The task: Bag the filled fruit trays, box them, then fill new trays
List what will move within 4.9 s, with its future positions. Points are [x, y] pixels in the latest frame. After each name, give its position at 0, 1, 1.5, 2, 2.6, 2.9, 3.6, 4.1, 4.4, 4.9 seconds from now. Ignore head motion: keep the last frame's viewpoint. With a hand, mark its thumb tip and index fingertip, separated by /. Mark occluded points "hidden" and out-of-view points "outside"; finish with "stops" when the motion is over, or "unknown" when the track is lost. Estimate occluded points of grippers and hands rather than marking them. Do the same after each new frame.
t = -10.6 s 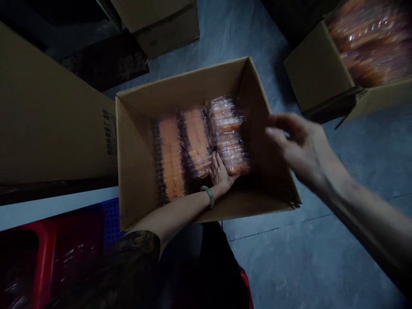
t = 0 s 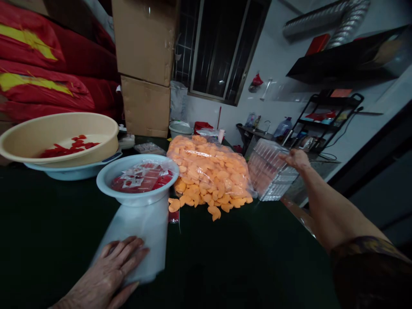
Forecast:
stack of clear plastic trays: [276, 154] [268, 152] [271, 150] [228, 178] outside hidden hidden hidden hidden hidden
right hand: [279, 153]/[287, 159] [271, 158]/[274, 155] [281, 156]/[288, 151] unknown

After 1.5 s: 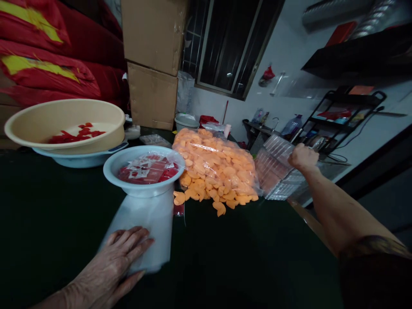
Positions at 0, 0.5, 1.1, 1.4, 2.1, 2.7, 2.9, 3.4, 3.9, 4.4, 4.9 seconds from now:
stack of clear plastic trays: [282, 148] [238, 174] outside hidden hidden hidden hidden hidden hidden hidden hidden

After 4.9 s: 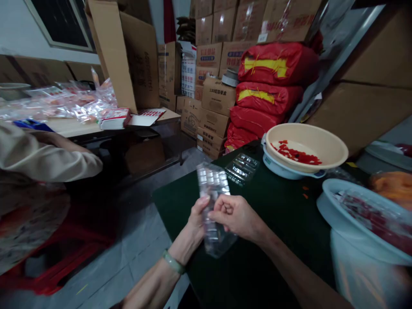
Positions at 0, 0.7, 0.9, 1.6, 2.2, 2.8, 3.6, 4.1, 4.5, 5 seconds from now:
stack of clear plastic trays: [216, 209] [233, 242] [208, 216] [202, 209] [217, 222] [253, 250] [209, 215] [218, 224] [248, 265] [243, 253]
clear plastic tray: hidden hidden [267, 207] [262, 185] [259, 180] stops
stack of flat plastic bags: [367, 276] [367, 276] [367, 276] [367, 276] [367, 276] [367, 276] [367, 276] [367, 276] [367, 276] [359, 273]
left hand: [208, 198]/[217, 197] [233, 226]/[237, 213] [203, 203]/[218, 195] [193, 192]/[212, 187] [215, 210]/[225, 198] [256, 237]/[268, 256] [202, 199]/[220, 194] [211, 207]/[228, 200] [247, 248]/[265, 248] [236, 234]/[247, 217]
right hand: [214, 203]/[222, 208] [240, 238]/[244, 250] [292, 215]/[295, 225] [283, 187]/[282, 189] [253, 200]/[254, 202] [245, 246]/[252, 260] [309, 210]/[305, 213] [284, 211]/[285, 206] [233, 268]/[245, 273] outside/[378, 296]

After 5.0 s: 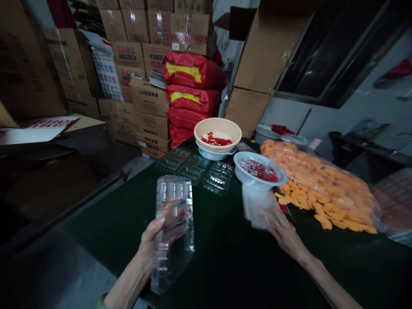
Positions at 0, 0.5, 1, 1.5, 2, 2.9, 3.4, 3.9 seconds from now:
stack of clear plastic trays: [173, 230] [178, 221] [177, 233] [174, 227] [172, 235] [165, 254] [5, 276] [18, 263]
clear plastic tray: hidden hidden hidden hidden hidden hidden [125, 221] [134, 205]
stack of flat plastic bags: [259, 206] [248, 178] [248, 174] [247, 173] [245, 168] [245, 173] stops
light blue basin of red packets: [259, 170] [257, 160] [258, 158] [258, 158] [256, 154] [252, 158] stops
right hand: [269, 226]/[264, 213] [253, 187]/[250, 182] [252, 188]/[253, 179] [248, 184]/[245, 171] [249, 176]/[242, 169] [158, 250]/[167, 258] [146, 207]/[154, 209] [155, 205]/[152, 209]

